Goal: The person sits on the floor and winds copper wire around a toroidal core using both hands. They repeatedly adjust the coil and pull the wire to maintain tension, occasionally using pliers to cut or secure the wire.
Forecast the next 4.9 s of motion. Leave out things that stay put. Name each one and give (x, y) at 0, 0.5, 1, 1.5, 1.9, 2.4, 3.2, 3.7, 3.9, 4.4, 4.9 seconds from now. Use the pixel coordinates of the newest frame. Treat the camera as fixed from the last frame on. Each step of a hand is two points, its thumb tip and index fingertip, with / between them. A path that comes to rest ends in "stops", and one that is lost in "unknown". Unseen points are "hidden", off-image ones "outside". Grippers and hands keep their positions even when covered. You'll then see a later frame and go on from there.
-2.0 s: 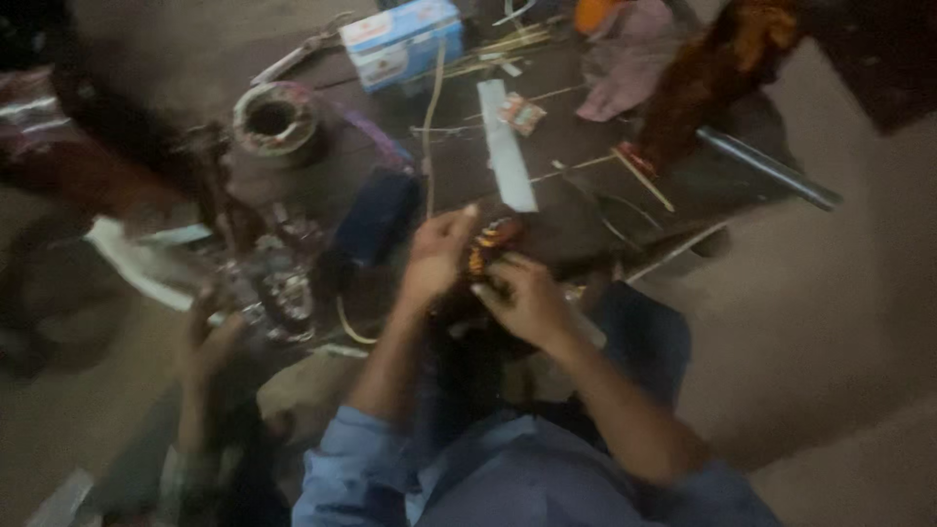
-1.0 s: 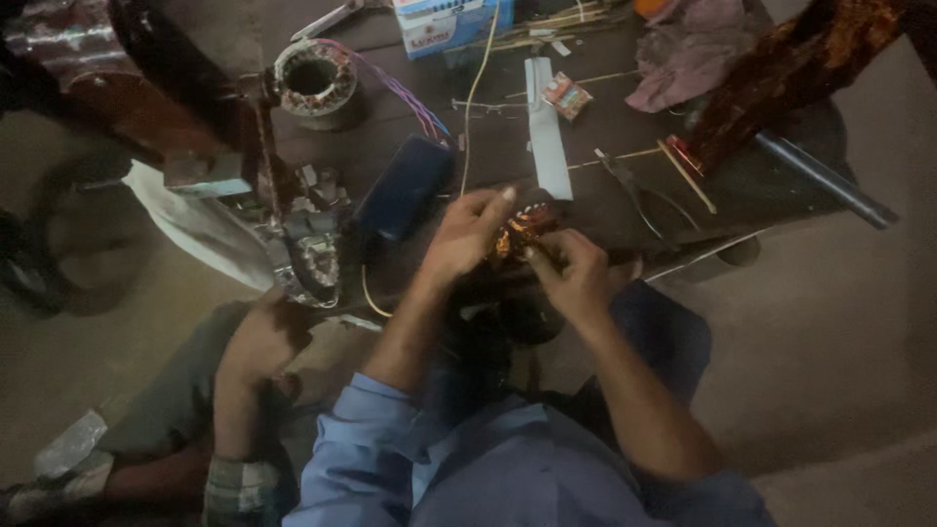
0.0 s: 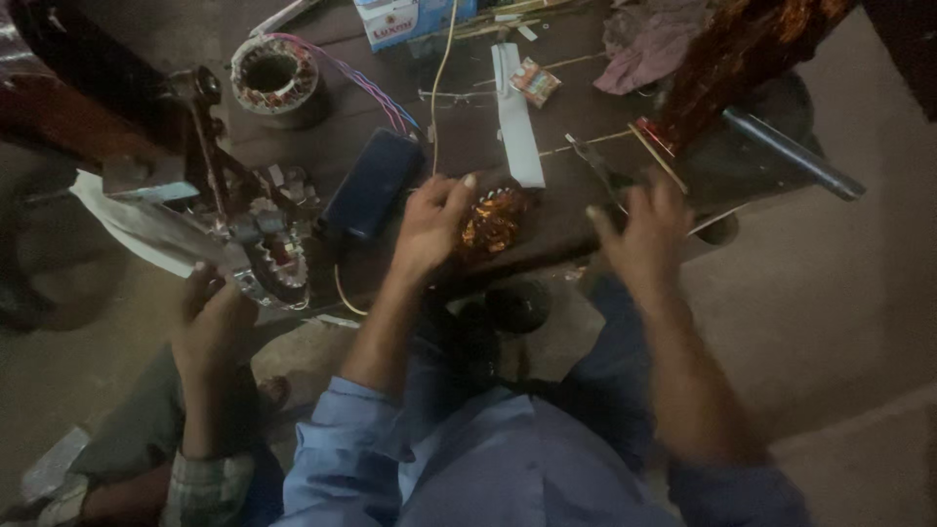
metal pliers: (603, 174) (617, 192) (571, 264) (629, 304) (528, 290) (528, 257) (546, 271) (535, 270) (543, 272) (541, 272) (528, 275)
left hand: (476, 177)/(478, 190) (486, 182)/(486, 191) (471, 179)/(478, 185) (470, 181)/(479, 186) (475, 183)/(475, 206) (469, 187)/(476, 206) (472, 185)/(464, 221) (484, 190)/(490, 201) (482, 192)/(486, 203) (479, 189)/(490, 203) (467, 173)/(492, 185)
right hand: (586, 209)/(625, 196) (611, 211)/(635, 191) (571, 291)/(594, 273) (634, 376)/(626, 361) (536, 321)/(545, 303) (523, 270)/(540, 255) (545, 294)/(557, 277) (545, 293)/(555, 278) (562, 294)/(569, 279) (537, 293)/(559, 291) (517, 290)/(520, 307)

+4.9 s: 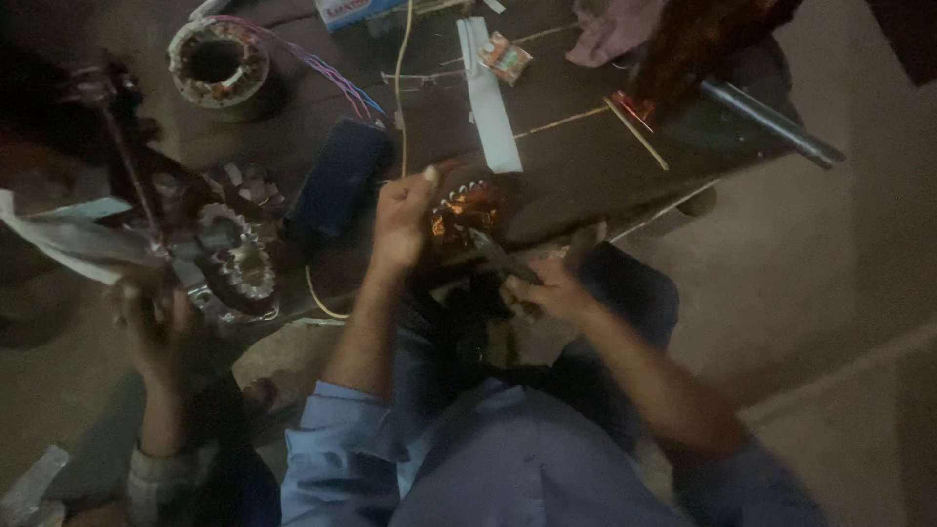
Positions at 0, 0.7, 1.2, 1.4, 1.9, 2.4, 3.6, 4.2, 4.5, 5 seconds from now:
stator core with copper windings: (461, 214) (485, 205) (475, 213) (471, 212) (469, 206) (498, 217) (474, 207) (477, 204) (473, 201) (471, 208)
metal pliers: (509, 263) (518, 247) (520, 255) (513, 257) (525, 229) (532, 236) (603, 180) (593, 153) stops
left hand: (439, 161)/(466, 171) (468, 176)/(472, 202) (459, 169)/(482, 174) (455, 166)/(481, 174) (450, 163)/(470, 178) (491, 183)/(487, 204) (445, 158)/(458, 161) (457, 165)/(462, 167) (450, 162)/(455, 169) (448, 163)/(461, 163)
right hand: (500, 278)/(504, 295) (548, 272)/(550, 257) (510, 277)/(521, 272) (502, 278)/(511, 280) (555, 233)/(548, 221) (557, 261)/(564, 260) (594, 208)/(616, 174) (484, 225)/(493, 219) (477, 233)/(490, 226) (473, 254)/(489, 221)

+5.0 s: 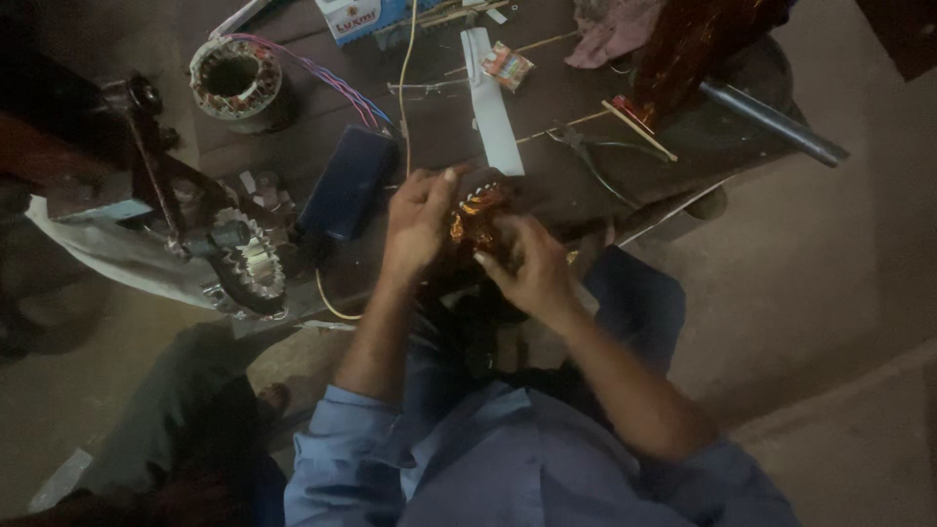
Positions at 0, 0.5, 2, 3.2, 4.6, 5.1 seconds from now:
stator core with copper windings: (476, 212) (485, 211) (489, 208) (486, 197) (482, 196) (477, 196)
left hand: (453, 168)/(466, 169) (466, 167)/(469, 187) (466, 165)/(466, 180) (459, 162)/(464, 189) stops
right hand: (478, 257)/(494, 225) (484, 254)/(480, 223) (518, 242)/(516, 214) (483, 242)/(496, 234) (481, 224)/(485, 209) (482, 232)/(488, 224)

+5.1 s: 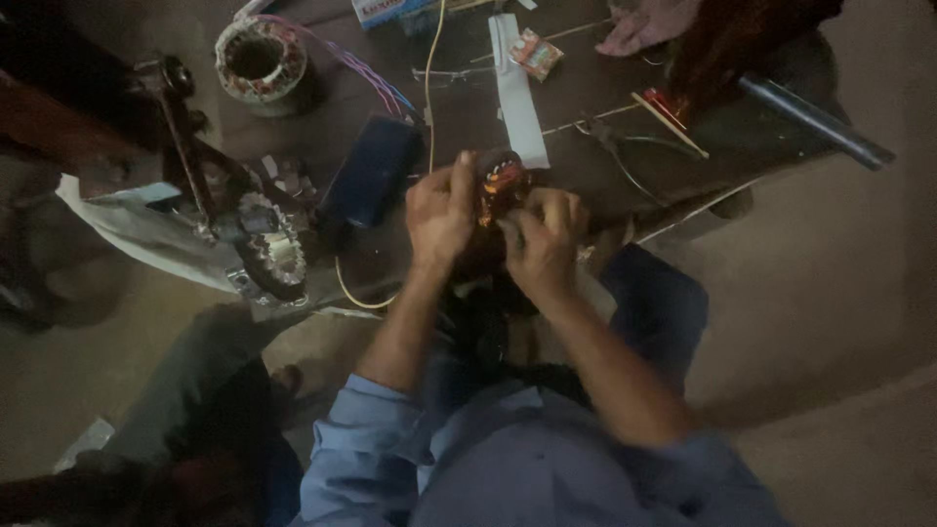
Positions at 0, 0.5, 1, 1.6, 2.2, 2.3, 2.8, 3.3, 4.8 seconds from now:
left hand: (469, 154)/(478, 179) (489, 160)/(487, 181) (498, 148)/(497, 175) (484, 153)/(490, 192) (473, 146)/(474, 180) (479, 149)/(478, 188) (495, 153)/(487, 172) (488, 143)/(483, 172) (494, 156)/(483, 176)
right hand: (501, 224)/(507, 217) (496, 224)/(506, 204) (490, 200)/(504, 182) (493, 212)/(495, 198) (541, 212)/(545, 209) (553, 220)/(557, 215) (531, 222)/(553, 178) (569, 283)/(559, 269) (587, 244)/(562, 234)

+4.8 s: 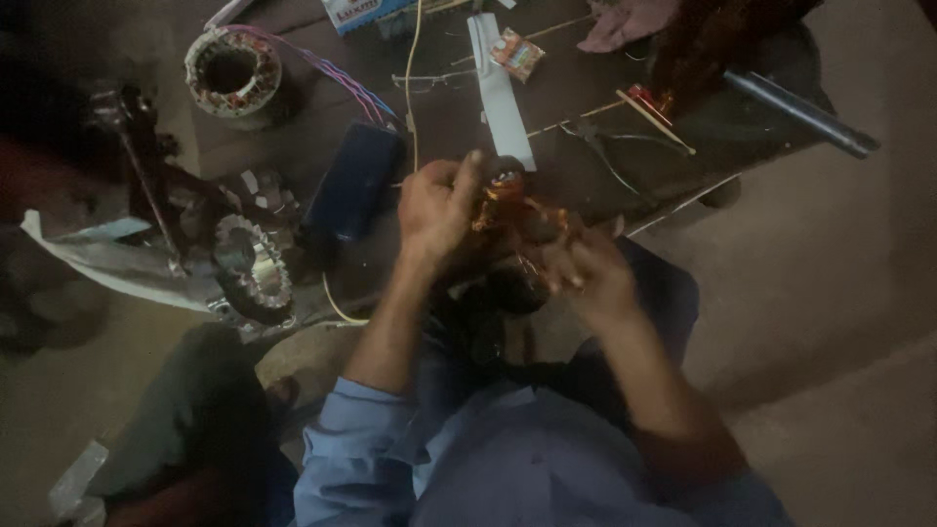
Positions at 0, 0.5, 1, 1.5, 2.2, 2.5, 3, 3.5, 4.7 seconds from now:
stator core with copper windings: (499, 198) (501, 208) (512, 203) (508, 200) (520, 203) (508, 194) (503, 197) (499, 210) (491, 215)
left hand: (480, 159)/(469, 180) (477, 159)/(471, 179) (501, 156)/(488, 192) (490, 153)/(483, 177) (511, 154)/(492, 176) (493, 149)/(483, 171) (488, 150)/(477, 175) (487, 171)/(462, 178) (477, 194)/(480, 191)
right hand: (578, 245)/(553, 235) (597, 241)/(595, 219) (524, 253)/(520, 229) (526, 309)/(532, 287) (527, 224)/(535, 212) (544, 201)/(544, 201) (510, 226)/(517, 219) (498, 266)/(513, 230) (471, 286)/(467, 270)

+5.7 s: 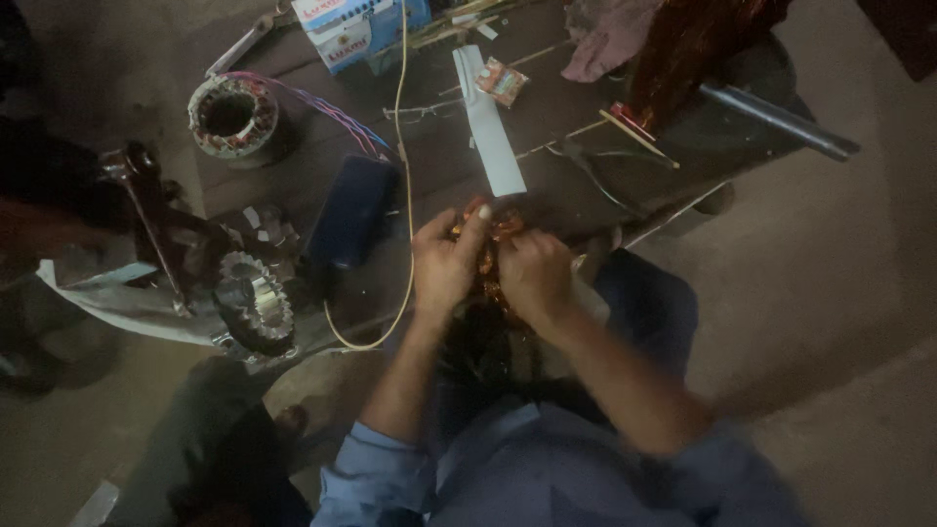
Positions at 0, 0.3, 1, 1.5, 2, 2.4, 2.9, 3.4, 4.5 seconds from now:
stator core with copper windings: (490, 237) (495, 234) (488, 225) (492, 224) (489, 224) (495, 228) (495, 226) (488, 228) (485, 200)
left hand: (485, 210)/(480, 230) (481, 205)/(479, 227) (468, 192)/(474, 207) (473, 191)/(477, 206) (466, 191)/(472, 205) (477, 196)/(475, 216) (478, 192)/(471, 205) (461, 193)/(459, 224) (485, 175)/(465, 192)
right hand: (503, 240)/(505, 244) (496, 233)/(496, 235) (521, 237)/(508, 222) (501, 235)/(497, 233) (516, 229)/(505, 216) (502, 225)/(499, 226) (525, 265)/(522, 257) (551, 287)/(560, 276) (518, 373)/(508, 321)

